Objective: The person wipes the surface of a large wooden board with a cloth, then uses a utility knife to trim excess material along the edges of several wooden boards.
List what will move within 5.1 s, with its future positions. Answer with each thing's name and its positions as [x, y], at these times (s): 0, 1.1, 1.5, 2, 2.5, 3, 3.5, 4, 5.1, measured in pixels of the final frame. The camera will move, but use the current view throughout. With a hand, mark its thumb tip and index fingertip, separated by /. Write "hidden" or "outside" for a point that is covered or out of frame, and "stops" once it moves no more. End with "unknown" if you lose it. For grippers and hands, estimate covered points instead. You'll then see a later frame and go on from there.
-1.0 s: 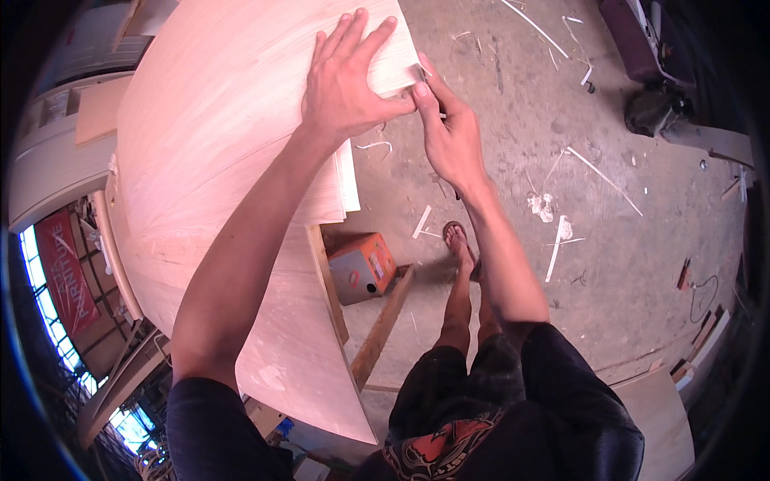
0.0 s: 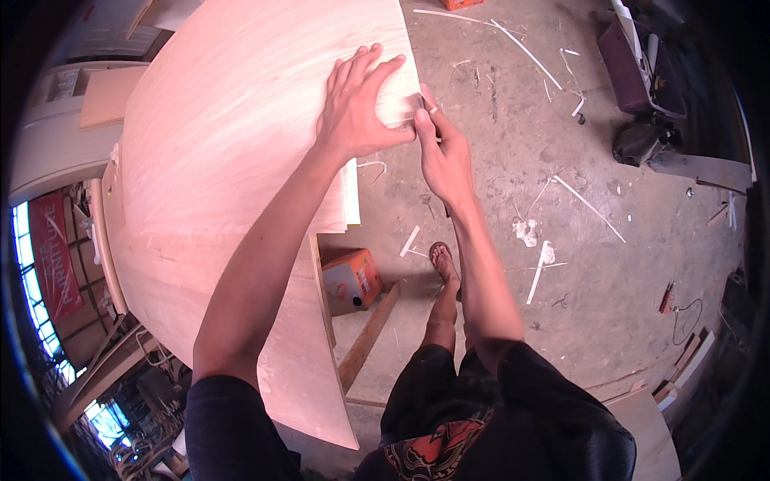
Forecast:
utility knife: [427, 113] outside outside [511, 65] [651, 143] outside outside outside outside
shorter pale veneer strip: hidden hidden [451, 18] outside stops
left hand: [409, 122]/[405, 58] [427, 186]/[412, 107] [427, 220]/[413, 162] [439, 175]/[404, 138] outside outside outside/[241, 21] outside/[240, 18] outside/[256, 13]
right hand: [421, 119]/[426, 96] outside outside [499, 55]/[495, 57] [629, 117]/[628, 127] outside outside outside outside

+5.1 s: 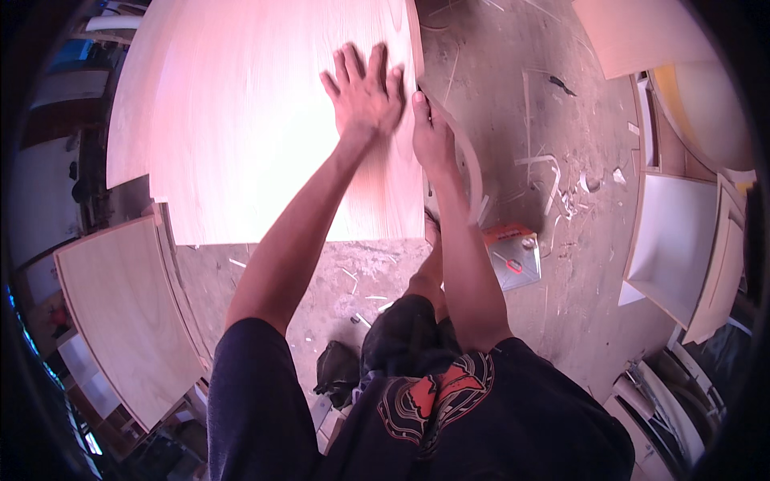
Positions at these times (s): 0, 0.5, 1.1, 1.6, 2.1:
utility knife: [425, 103] [412, 24] outside outside outside
long curling veneer strip: [470, 159] [518, 84] outside outside outside
left hand: [398, 72]/[376, 45] [409, 95]/[377, 62] [416, 136]/[374, 95] [410, 153]/[371, 118] outside
right hand: [420, 97]/[419, 90] [407, 12]/[404, 16] outside outside outside

